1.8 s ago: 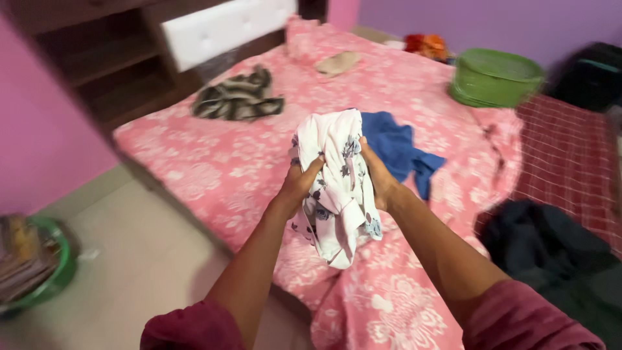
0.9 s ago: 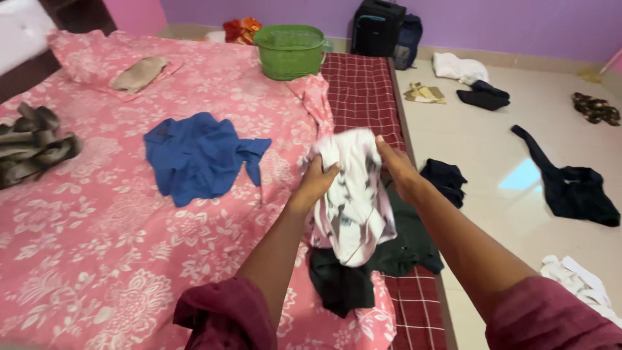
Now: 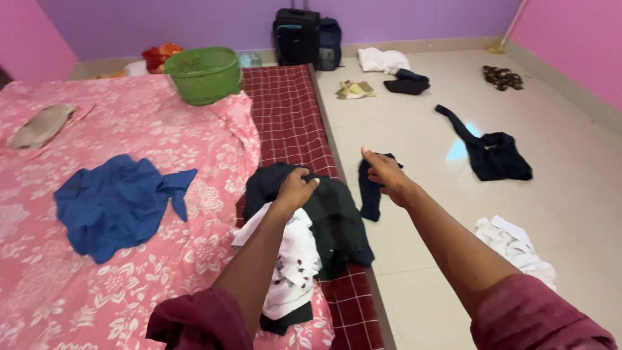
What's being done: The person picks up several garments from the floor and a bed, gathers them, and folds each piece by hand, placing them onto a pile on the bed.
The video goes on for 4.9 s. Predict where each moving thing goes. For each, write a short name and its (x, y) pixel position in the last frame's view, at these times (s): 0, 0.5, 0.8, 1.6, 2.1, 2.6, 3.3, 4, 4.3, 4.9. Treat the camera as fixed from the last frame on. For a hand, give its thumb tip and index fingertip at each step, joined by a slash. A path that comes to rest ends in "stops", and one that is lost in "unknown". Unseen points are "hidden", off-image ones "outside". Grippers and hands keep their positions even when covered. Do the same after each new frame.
plain white shirt: (515, 249) (515, 249) (515, 249) (515, 249) (515, 249) (515, 249) (515, 249) (515, 249) (524, 227) (517, 226)
left hand: (318, 181)/(307, 170) (392, 170)/(380, 156) (446, 180)/(434, 165) (533, 184)/(520, 169) (548, 171)/(538, 156) (547, 175)/(536, 161) (538, 195)/(526, 180) (524, 218)/(510, 204) (517, 224)/(501, 206) (527, 233)/(503, 213)
right hand: (366, 149)/(375, 158) (463, 147)/(470, 159) (542, 167)/(548, 182) outside outside (616, 169)/outside (602, 193)/outside (559, 214)/(571, 223) (547, 218)/(560, 225) (527, 222)/(534, 231)

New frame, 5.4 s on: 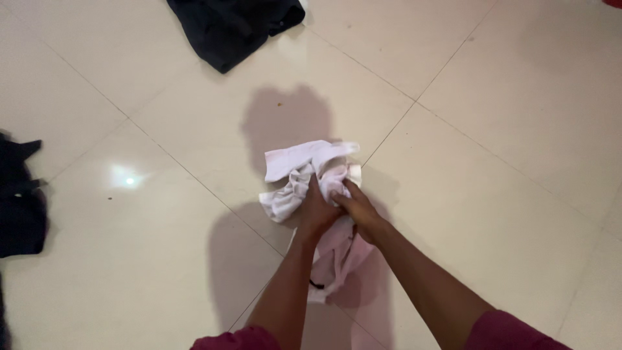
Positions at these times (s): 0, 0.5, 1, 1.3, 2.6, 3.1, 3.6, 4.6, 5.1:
plain white shirt: (321, 204) (334, 231) (115, 344) outside hidden outside stops
left hand: (351, 206)/(316, 170) (348, 221)/(327, 195) outside unknown
right hand: (330, 191)/(340, 177) (338, 220)/(351, 177) unknown

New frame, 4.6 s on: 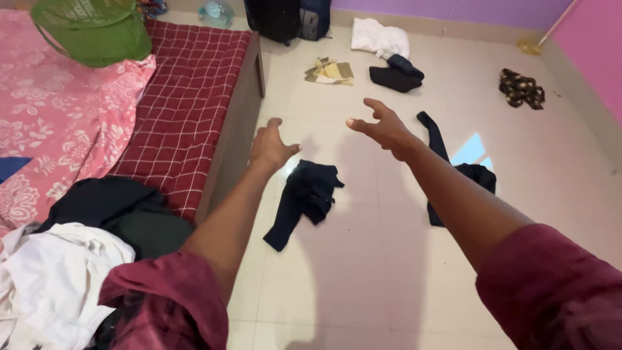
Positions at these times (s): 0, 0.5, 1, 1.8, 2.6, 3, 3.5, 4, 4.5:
navy blue garment: (307, 194) (307, 194) (307, 194) (307, 194) (307, 194) (330, 204) (332, 195) (317, 134) (281, 83)
left hand: (298, 150)/(277, 122) (311, 136)/(292, 112) (310, 128)/(294, 110) (310, 139)/(290, 128) (308, 169)/(280, 159) (324, 181)/(294, 181) (340, 164)/(323, 165) (323, 109)/(306, 111) (283, 55)/(263, 52)
right hand: (348, 122)/(367, 101) (347, 108)/(365, 90) (341, 103)/(358, 91) (339, 120)/(350, 110) (341, 158)/(353, 151) (341, 175)/(356, 174) (331, 167)/(336, 171) (313, 114)/(318, 112) (274, 60)/(276, 53)

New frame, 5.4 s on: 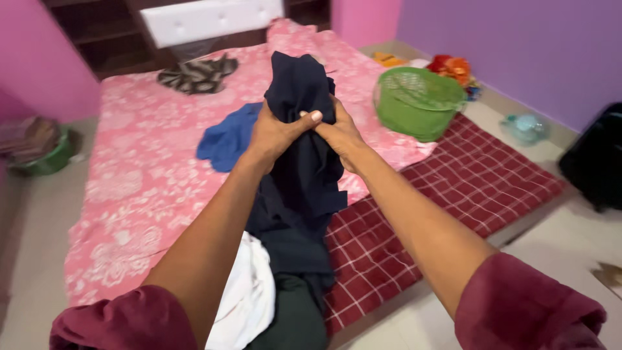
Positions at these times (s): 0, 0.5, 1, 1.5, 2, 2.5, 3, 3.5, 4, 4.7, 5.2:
navy blue garment: (303, 146) (245, 219) (245, 219) (245, 219) hidden hidden hidden hidden hidden hidden hidden
left hand: (319, 116)/(290, 91) (240, 184)/(223, 181) (278, 176)/(256, 167) (412, 195)/(385, 173) outside outside unknown
right hand: (306, 116)/(320, 94) (249, 172)/(256, 147) (292, 168)/(302, 148) (444, 194)/(463, 172) outside outside unknown

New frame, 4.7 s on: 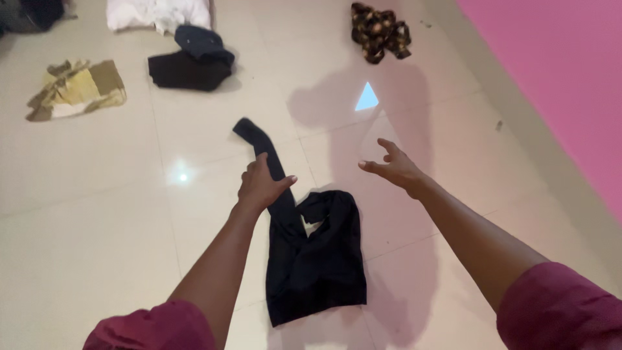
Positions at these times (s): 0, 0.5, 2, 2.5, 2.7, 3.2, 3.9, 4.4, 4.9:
black trousers: (315, 258) (315, 258) (314, 212) (306, 172) (288, 163) (181, 174) outside outside outside
left hand: (296, 181)/(262, 155) (300, 204)/(273, 183) (325, 201)/(298, 184) (292, 157)/(283, 145) (262, 127)/(254, 116) (17, 33)/outside outside outside unknown
right hand: (361, 166)/(383, 143) (365, 180)/(383, 160) (324, 181)/(323, 189) (319, 132)/(312, 147) (326, 90)/(336, 118) (185, 48)/(156, 114) outside outside unknown

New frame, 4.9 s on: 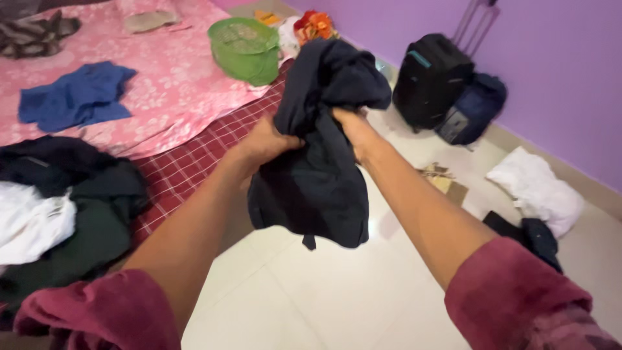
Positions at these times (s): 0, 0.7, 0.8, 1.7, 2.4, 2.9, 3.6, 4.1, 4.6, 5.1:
black trousers: (316, 148) (211, 115) (197, 111) (115, 143) (127, 161) (127, 161) (127, 161) hidden hidden hidden
left hand: (303, 143)/(289, 118) (181, 106)/(172, 87) (165, 103)/(156, 85) (73, 128)/(51, 110) (99, 132)/(91, 126) (168, 114)/(163, 104) (345, 131)/(343, 115) (461, 172)/(461, 148) (566, 208)/(565, 183) outside
right hand: (329, 108)/(322, 106) (206, 75)/(202, 73) (189, 72)/(184, 76) (102, 107)/(123, 114) (120, 103)/(137, 109) (181, 91)/(198, 99) (362, 126)/(382, 133) (512, 182)/(536, 191) outside outside

